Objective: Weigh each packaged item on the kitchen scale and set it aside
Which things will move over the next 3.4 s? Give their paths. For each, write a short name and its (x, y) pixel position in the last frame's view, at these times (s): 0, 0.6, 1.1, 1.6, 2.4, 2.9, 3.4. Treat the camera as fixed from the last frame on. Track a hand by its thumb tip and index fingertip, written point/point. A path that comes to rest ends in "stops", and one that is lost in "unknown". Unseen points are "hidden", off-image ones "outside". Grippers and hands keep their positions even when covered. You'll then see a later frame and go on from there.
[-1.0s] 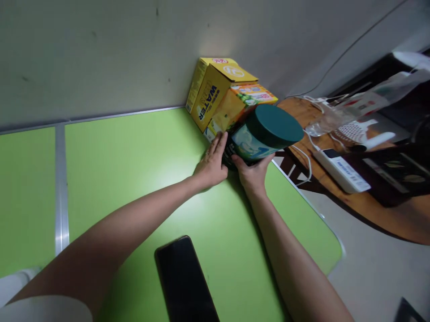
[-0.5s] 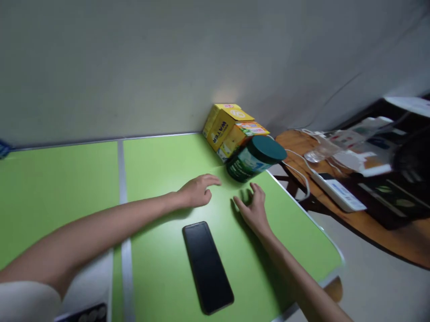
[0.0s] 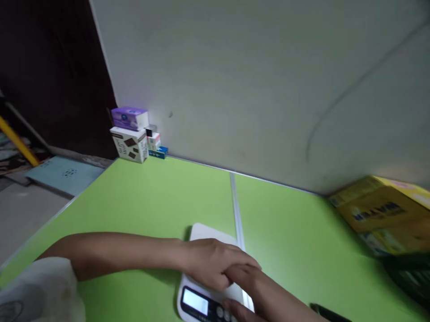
purple tissue pack: (130, 118) (130, 118) (132, 120) (204, 211) (217, 251) (312, 251) outside
left hand: (226, 282)/(262, 271) (142, 161)/(144, 148) (116, 106)/(121, 112) (188, 296)/(174, 215) (185, 269)/(182, 207) (291, 259)/(297, 223) (366, 258)/(365, 234)

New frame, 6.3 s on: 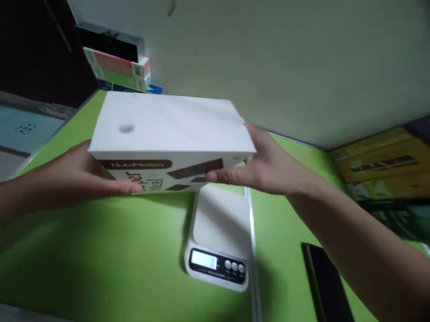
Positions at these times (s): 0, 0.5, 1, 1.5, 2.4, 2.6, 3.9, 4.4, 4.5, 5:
white Super Meal box: (171, 143) (300, 225) (268, 209) (322, 164) (404, 136) (397, 136) (379, 138) stops
silver and black toothpaste box: (111, 42) (111, 42) (111, 42) (111, 42) (111, 42) (111, 42) (111, 42) (115, 45) (119, 52) (178, 99)
left hand: (142, 184)/(143, 146) (243, 253)/(232, 198) unknown
right hand: (197, 176)/(185, 124) (353, 298)/(333, 200) (339, 291)/(324, 197) (391, 256)/(387, 199) (398, 155)/(408, 145) (390, 151)/(389, 154) (213, 155)/(198, 150) (142, 75)/(144, 56) unknown

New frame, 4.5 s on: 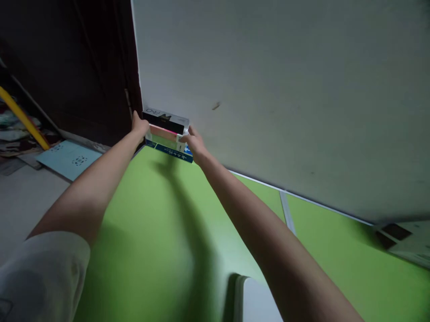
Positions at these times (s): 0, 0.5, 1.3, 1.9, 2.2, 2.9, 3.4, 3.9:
silver and black toothpaste box: (165, 122) (216, 172) outside outside outside outside outside outside
left hand: (147, 123)/(142, 108) (181, 193)/(184, 159) outside/(215, 275) (251, 319)/(250, 273) outside/(398, 309) unknown

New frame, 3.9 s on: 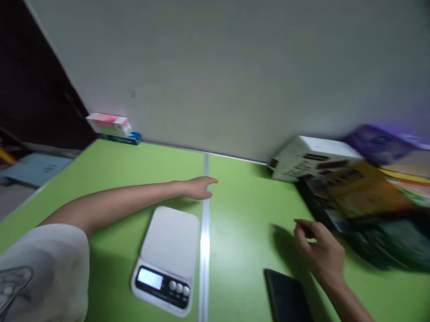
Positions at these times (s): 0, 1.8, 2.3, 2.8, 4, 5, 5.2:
silver and black toothpaste box: (317, 202) (317, 202) (317, 202) (317, 202) (334, 214) (338, 197) (335, 198)
pink toothpaste box: (109, 121) (165, 215) (166, 229) (242, 211) (307, 210) (319, 201) (318, 205)
left hand: (209, 196)/(216, 181) (124, 248)/(138, 207) unknown
right hand: (293, 223)/(291, 223) (208, 245)/(212, 224) (207, 270)/(209, 226) (263, 254)/(265, 224) (349, 239)/(360, 228) (354, 230)/(359, 213) (351, 230)/(352, 212)

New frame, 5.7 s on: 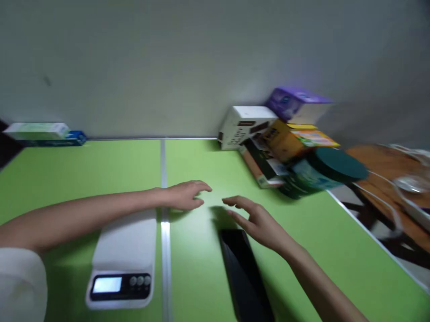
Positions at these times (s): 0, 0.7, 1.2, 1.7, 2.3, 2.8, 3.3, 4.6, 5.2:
silver and black toothpaste box: (266, 159) (266, 159) (266, 159) (266, 159) (266, 159) (266, 159) (266, 159) (227, 181) (282, 152)
light green toothpaste box: (37, 131) (37, 131) (37, 131) (55, 158) (102, 217) (109, 227) (186, 190) (225, 190) (272, 161)
left hand: (205, 203)/(213, 191) (44, 167)/(32, 157) (33, 157)/(25, 144) (25, 160)/(36, 162) (72, 226)/(83, 217) unknown
right hand: (229, 209)/(221, 201) (78, 174)/(89, 152) (68, 164)/(79, 144) (80, 154)/(83, 156) (146, 209)/(154, 210) (149, 234)/(156, 191) (198, 215)/(204, 190) (229, 210)/(239, 185) (278, 176)/(301, 160)

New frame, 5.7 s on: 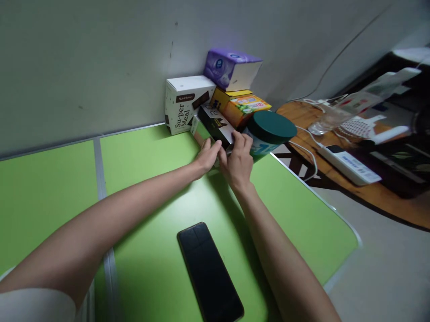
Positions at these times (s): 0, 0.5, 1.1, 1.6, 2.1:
silver and black toothpaste box: (216, 124) (215, 126) (14, 184) hidden hidden
light green toothpaste box: (207, 135) (206, 140) (26, 206) hidden hidden
right hand: (221, 146)/(230, 131) (210, 157)/(214, 142) outside outside outside

